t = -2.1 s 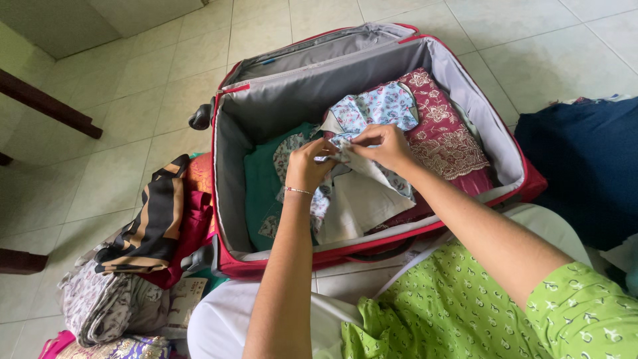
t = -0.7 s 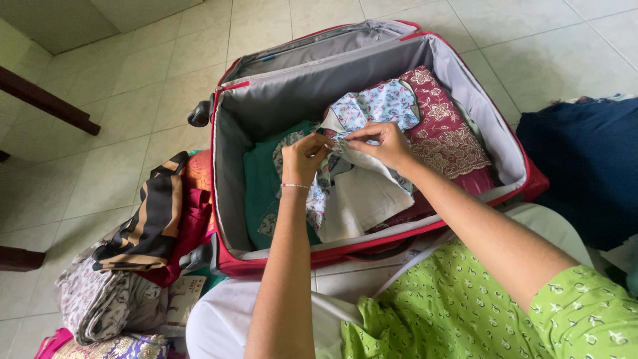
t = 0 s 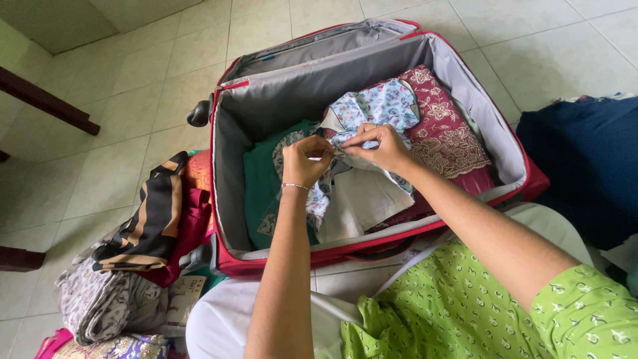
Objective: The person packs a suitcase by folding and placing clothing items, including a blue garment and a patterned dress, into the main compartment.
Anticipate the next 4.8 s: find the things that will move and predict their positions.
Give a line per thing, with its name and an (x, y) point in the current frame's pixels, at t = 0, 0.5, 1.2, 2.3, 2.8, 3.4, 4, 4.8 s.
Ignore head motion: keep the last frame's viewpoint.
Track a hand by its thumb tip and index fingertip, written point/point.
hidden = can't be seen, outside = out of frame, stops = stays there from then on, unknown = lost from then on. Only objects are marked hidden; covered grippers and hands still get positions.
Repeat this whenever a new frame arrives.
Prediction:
light blue floral blouse: (349, 163) (350, 165) (348, 167) (352, 170) (355, 172) (359, 173) stops
left hand: (331, 151)/(330, 148) (335, 158)/(329, 155) (327, 157)/(327, 151) (309, 156)/(301, 155) (304, 191)/(290, 178) (331, 152)/(313, 124) (306, 175)/(273, 164) (275, 144)/(245, 150)
right hand: (350, 154)/(345, 146) (348, 161)/(342, 154) (349, 164)/(339, 158) (381, 228)/(373, 231) (381, 153)/(404, 129) (379, 154)/(417, 124) (400, 123)/(402, 127) (427, 108)/(446, 102)

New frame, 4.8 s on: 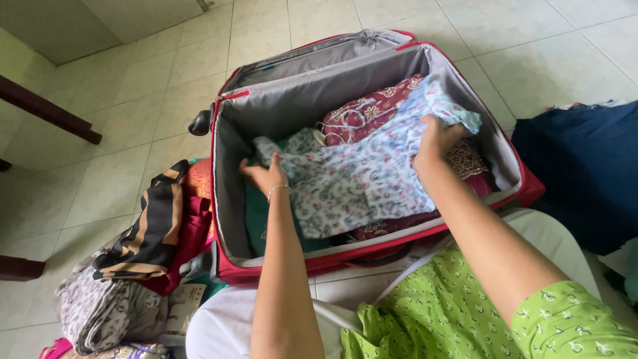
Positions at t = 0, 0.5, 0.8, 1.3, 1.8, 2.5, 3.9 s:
light blue floral blouse: (361, 177) (336, 196) (348, 194) (337, 190) (344, 198) (345, 189) (366, 168)
left hand: (274, 152)/(245, 158) (327, 164)/(308, 162) (330, 189)/(311, 179) (338, 172)/(330, 164) (337, 186)/(340, 192) (327, 173)/(308, 176) (158, 93)/(149, 86)
right hand: (422, 116)/(442, 110) (353, 215)/(348, 212) (355, 167)/(374, 155) (346, 200)/(355, 200) (383, 155)/(360, 139) (393, 135)/(391, 126) (442, 14)/outside

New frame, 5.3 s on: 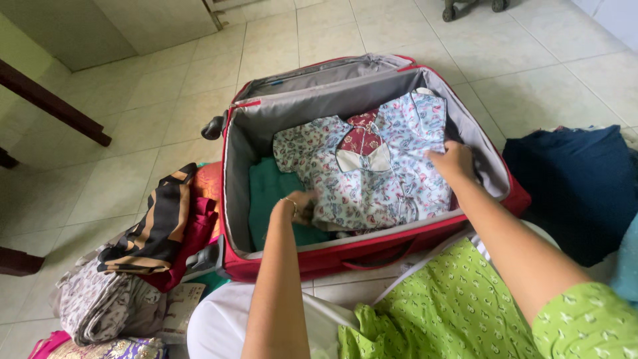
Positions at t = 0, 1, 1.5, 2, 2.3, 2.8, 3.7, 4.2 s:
light blue floral blouse: (371, 177) (366, 173) (363, 188) (362, 190) (367, 186) (355, 178) (364, 184) (365, 186)
left hand: (320, 194)/(313, 201) (300, 200)/(286, 202) (345, 225)/(343, 232) (354, 163)/(356, 165) (357, 176)/(360, 174) (335, 155)/(336, 158) (346, 168)/(351, 167) (351, 178)/(351, 174)
right hand: (424, 151)/(438, 151) (437, 154)/(439, 146) (389, 192)/(410, 180) (365, 152)/(367, 151) (358, 156)/(365, 155) (356, 191)/(353, 192) (376, 155)/(380, 135) (362, 176)/(358, 170)

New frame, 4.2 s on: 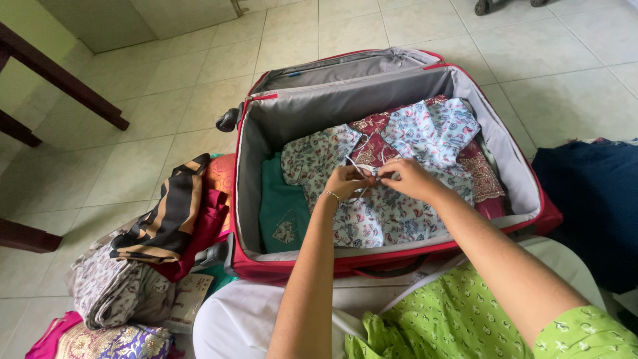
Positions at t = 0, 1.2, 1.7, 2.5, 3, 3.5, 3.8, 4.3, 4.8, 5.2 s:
left hand: (369, 182)/(369, 178) (336, 162)/(333, 160) (345, 156)/(347, 152) (336, 153)/(330, 138) (314, 172)/(293, 154) (337, 197)/(315, 186) (332, 216)/(312, 209) (321, 209)/(302, 199) (384, 210)/(381, 211) (373, 226)/(362, 222)
right hand: (382, 182)/(377, 175) (392, 186)/(387, 198) (383, 212)/(377, 192) (391, 159)/(396, 155) (453, 149)/(459, 136) (445, 164)/(453, 145) (446, 167)/(467, 150) (456, 162)/(472, 139) (399, 174)/(411, 179) (391, 208)/(395, 185)

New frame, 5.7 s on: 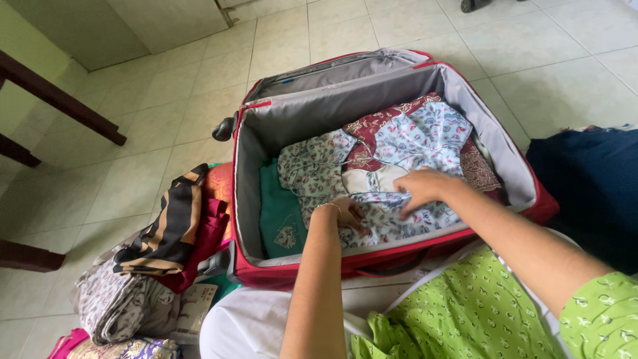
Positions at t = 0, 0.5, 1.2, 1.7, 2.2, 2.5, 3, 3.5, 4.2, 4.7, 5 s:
left hand: (362, 236)/(360, 220) (347, 210)/(328, 186) (337, 208)/(337, 182) (369, 179)/(381, 187) (342, 189)/(331, 185) (346, 203)/(340, 198) (390, 230)/(410, 219) (390, 225)/(412, 213) (370, 214)/(351, 184) stops
right hand: (402, 219)/(404, 194) (398, 173)/(407, 163) (419, 139)/(415, 146) (400, 185)/(398, 190) (396, 203)/(395, 205) (397, 196)/(398, 208) (395, 189)/(390, 194) (401, 200)/(393, 195) (405, 152)/(373, 148) (381, 156)/(372, 145) (386, 132)/(379, 120)

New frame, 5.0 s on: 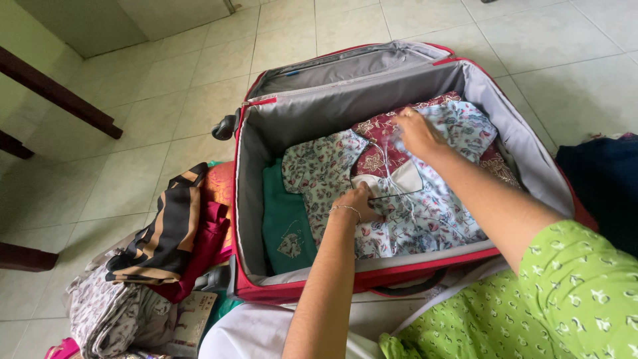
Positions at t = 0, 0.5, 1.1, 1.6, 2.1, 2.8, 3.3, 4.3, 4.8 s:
light blue floral blouse: (393, 193) (395, 204) (395, 201) (396, 202) (394, 202) (386, 202) (393, 206) stops
left hand: (382, 225)/(365, 194) (394, 219)/(385, 209) (384, 193)/(387, 196) (380, 192)/(384, 193) (380, 179)/(385, 197) (361, 177)/(367, 173) (393, 208)/(383, 200) (381, 187)/(378, 192) (384, 182)/(376, 197)
right hand: (402, 137)/(395, 124) (405, 201)/(410, 197) (403, 223)/(401, 221) (396, 204)/(396, 201) (397, 196)/(389, 198) (401, 203)/(397, 195) (391, 190)/(393, 184) (396, 188)/(391, 184) (395, 183)/(390, 179)

